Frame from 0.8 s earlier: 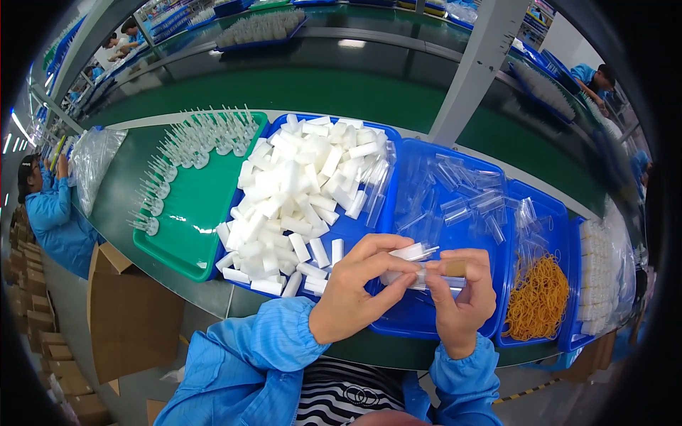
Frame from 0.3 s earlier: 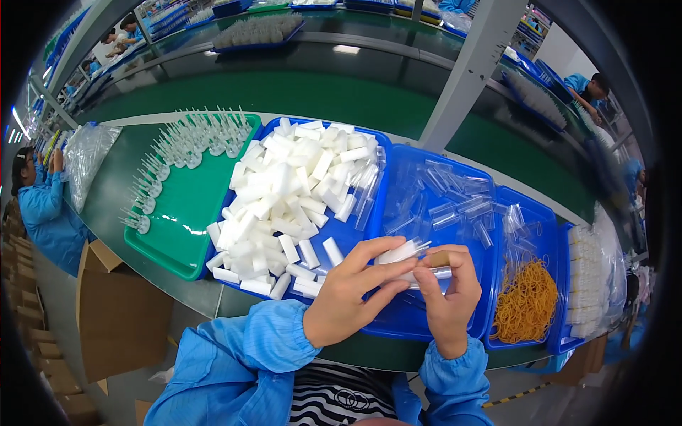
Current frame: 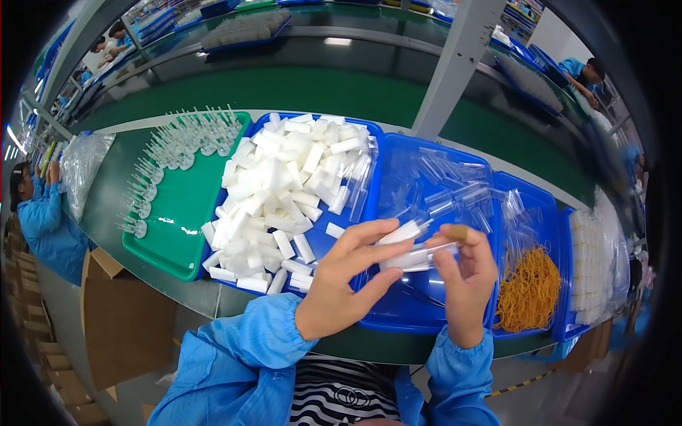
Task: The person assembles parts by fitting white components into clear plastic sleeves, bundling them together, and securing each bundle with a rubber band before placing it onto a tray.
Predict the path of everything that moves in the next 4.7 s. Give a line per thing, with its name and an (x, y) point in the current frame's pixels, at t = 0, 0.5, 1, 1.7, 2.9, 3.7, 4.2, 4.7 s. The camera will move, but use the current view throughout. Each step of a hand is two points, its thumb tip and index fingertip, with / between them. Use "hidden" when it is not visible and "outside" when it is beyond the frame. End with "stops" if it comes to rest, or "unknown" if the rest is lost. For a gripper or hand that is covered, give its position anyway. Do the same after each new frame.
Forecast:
bundle of white parts in clear sleeves: (409, 247) (419, 257) (406, 270) (379, 271) (354, 288) (389, 288) (397, 327) (422, 348)
yellow rubber band: hidden hidden hidden hidden hidden (429, 318) (450, 306) (470, 293)
left hand: (396, 272)/(409, 244) (388, 279)/(394, 260) (391, 273)/(387, 228) (401, 289)/(406, 268) (389, 318)/(379, 286) (422, 320)/(416, 299) (404, 348)/(403, 320) (430, 353)/(446, 321)
right hand: (436, 250)/(445, 230) (433, 263)/(451, 231) (431, 278)/(448, 238) (379, 287)/(390, 255) (513, 311)/(518, 303) (432, 325)/(447, 313) (397, 356)/(418, 307) (493, 294)/(488, 258)

